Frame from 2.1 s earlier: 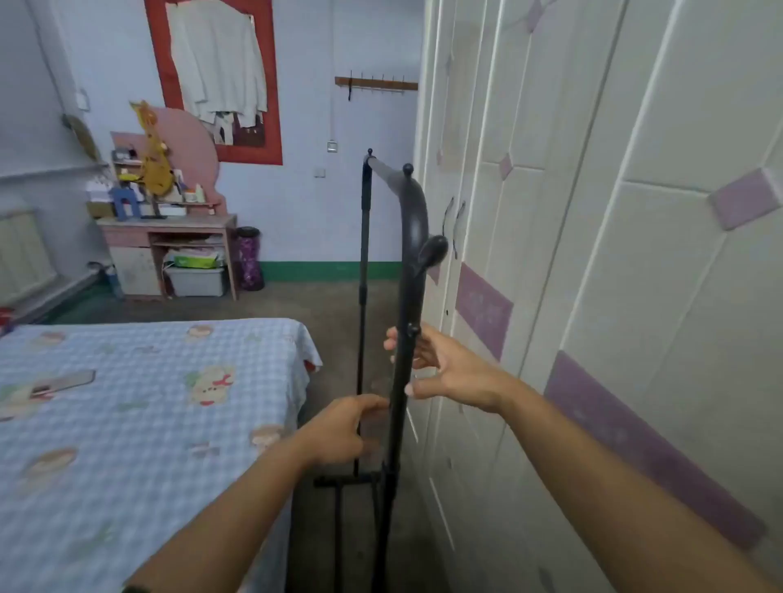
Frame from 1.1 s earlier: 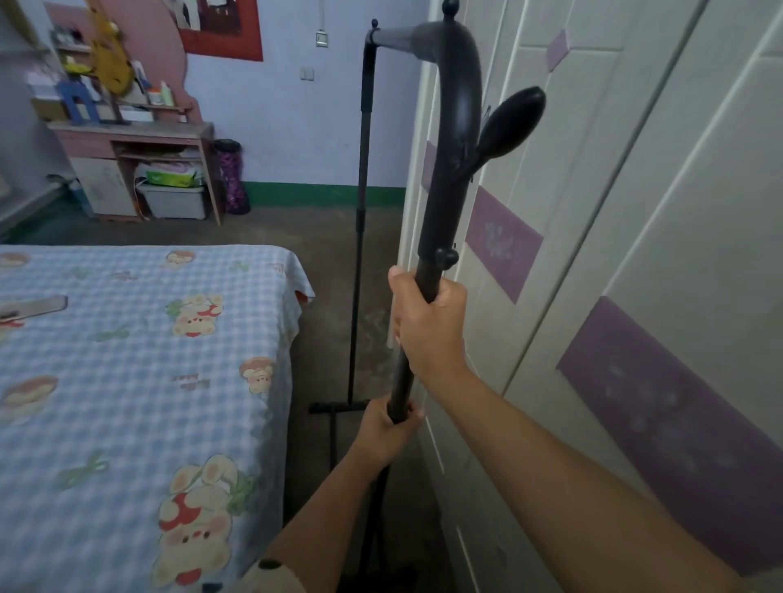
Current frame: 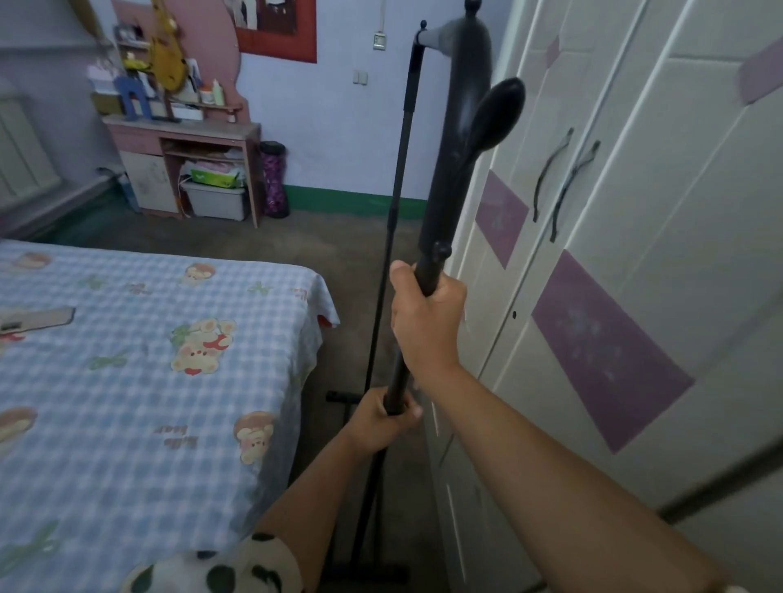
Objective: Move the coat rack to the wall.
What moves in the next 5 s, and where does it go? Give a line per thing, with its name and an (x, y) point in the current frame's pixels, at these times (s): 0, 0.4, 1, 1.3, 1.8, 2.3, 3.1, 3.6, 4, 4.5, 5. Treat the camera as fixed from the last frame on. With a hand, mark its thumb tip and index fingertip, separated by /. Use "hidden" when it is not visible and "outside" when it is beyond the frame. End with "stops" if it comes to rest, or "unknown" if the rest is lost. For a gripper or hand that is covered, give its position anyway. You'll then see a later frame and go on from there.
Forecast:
black metal coat rack: (409, 336) (395, 265) (386, 199) (392, 180) (393, 154) (394, 137) (418, 120) (425, 112) (435, 107) (443, 100) (444, 97)
left hand: (419, 413)/(413, 423) (406, 341)/(399, 349) (396, 269)/(389, 272) (398, 245)/(394, 247) (399, 209)/(395, 216) (400, 188)/(397, 196) (420, 163)/(417, 171) (426, 153)/(424, 158) (434, 146)/(433, 149) (441, 139)/(440, 142) (443, 132)/(442, 136)
right hand: (396, 268)/(397, 298) (385, 211)/(388, 231) (380, 162)/(383, 174) (385, 145)/(389, 153) (389, 126)/(389, 133) (391, 112)/(391, 117) (416, 100)/(417, 103) (423, 94)/(423, 96) (433, 90)/(435, 92) (440, 86)/(441, 89) (442, 84)/(441, 88)

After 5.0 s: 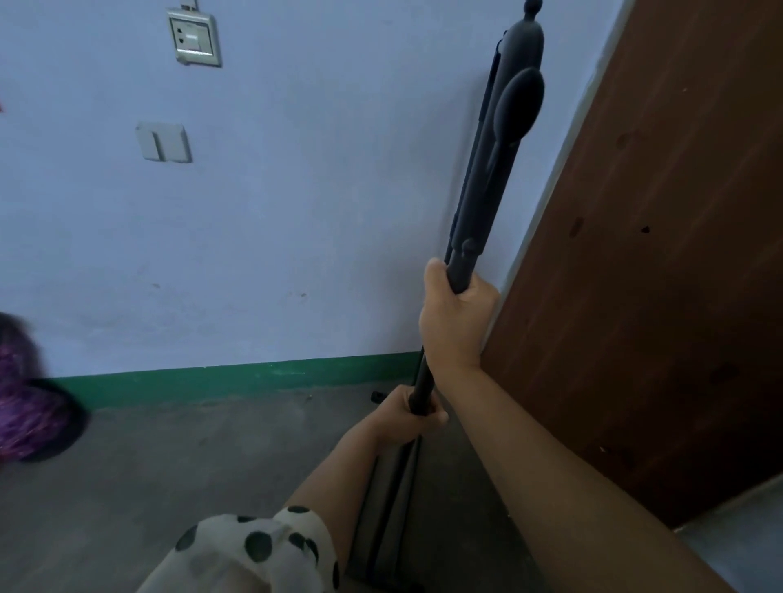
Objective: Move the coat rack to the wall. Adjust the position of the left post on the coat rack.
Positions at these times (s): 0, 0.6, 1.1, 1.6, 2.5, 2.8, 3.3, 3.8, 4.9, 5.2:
black metal coat rack: (447, 318) (408, 293) (352, 291) (303, 284) (208, 235) (177, 235) (152, 253) (139, 272) (436, 229) (436, 229)
left hand: (443, 420)/(438, 421) (424, 388)/(419, 390) (384, 375)/(381, 373) (334, 347)/(325, 350) (228, 294)/(217, 294) (207, 284)/(198, 283) (203, 283)/(184, 287) (199, 283)/(154, 279) (442, 244)/(422, 231) (451, 243)/(430, 236)
right hand: (432, 267)/(431, 298) (379, 247)/(408, 276) (336, 242)/(359, 268) (281, 217)/(311, 234) (143, 148)/(169, 178) (119, 149)/(141, 174) (114, 172)/(117, 173) (136, 188)/(136, 180) (453, 189)/(454, 185) (448, 178)/(454, 173)

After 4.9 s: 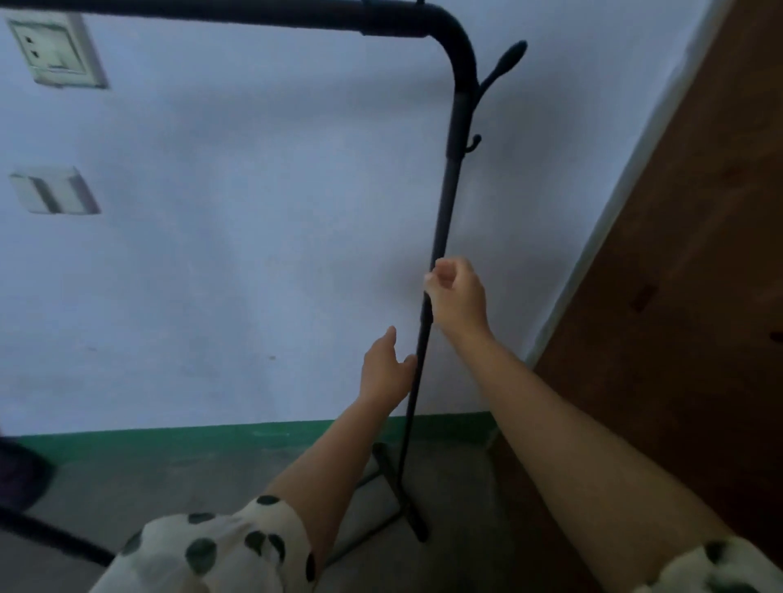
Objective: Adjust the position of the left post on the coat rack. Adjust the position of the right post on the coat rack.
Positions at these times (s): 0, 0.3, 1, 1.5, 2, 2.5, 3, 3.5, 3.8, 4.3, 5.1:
black metal coat rack: (428, 306) (428, 306) (450, 299) (513, 299) (536, 301) (541, 294) (109, 368) (109, 368) (109, 368) (123, 346) (200, 300)
left hand: (415, 355)/(389, 326) (442, 331)/(415, 315) (459, 328)/(448, 319) (514, 332)/(504, 321) (539, 330)/(528, 318) (541, 315)/(524, 302) (491, 301)/(485, 290) (228, 365)/(235, 356) (86, 416)/(93, 412) (147, 392)/(143, 378) (184, 333)/(183, 324)
right hand: (431, 274)/(433, 265) (432, 242)/(447, 230) (452, 236)/(462, 255) (521, 243)/(525, 267) (544, 241)/(549, 263) (541, 239)/(557, 238) (501, 241)/(543, 201) (144, 291)/(147, 254) outside/(28, 274) (8, 285)/(25, 313) (109, 234)/(127, 256)

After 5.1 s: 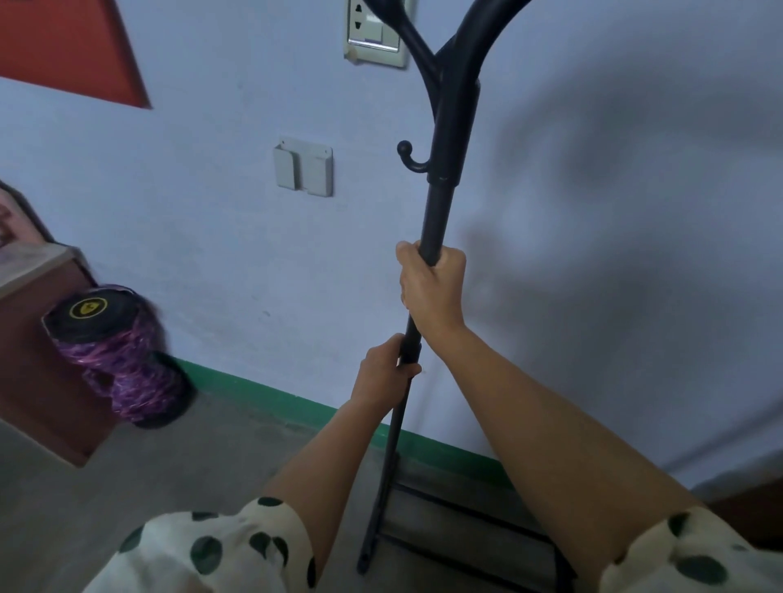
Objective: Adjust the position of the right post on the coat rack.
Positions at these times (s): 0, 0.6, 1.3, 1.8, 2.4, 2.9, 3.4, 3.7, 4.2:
black metal coat rack: (416, 318) (422, 303) (417, 304) outside outside outside outside outside outside
left hand: (416, 363)/(412, 350) (426, 336)/(421, 322) (429, 339)/(419, 321) (475, 356)/(456, 349) (779, 488)/(737, 450) outside outside outside outside
right hand: (402, 249)/(411, 277) (414, 229)/(426, 244) (408, 228)/(416, 231) (500, 252)/(506, 241) outside outside outside outside outside

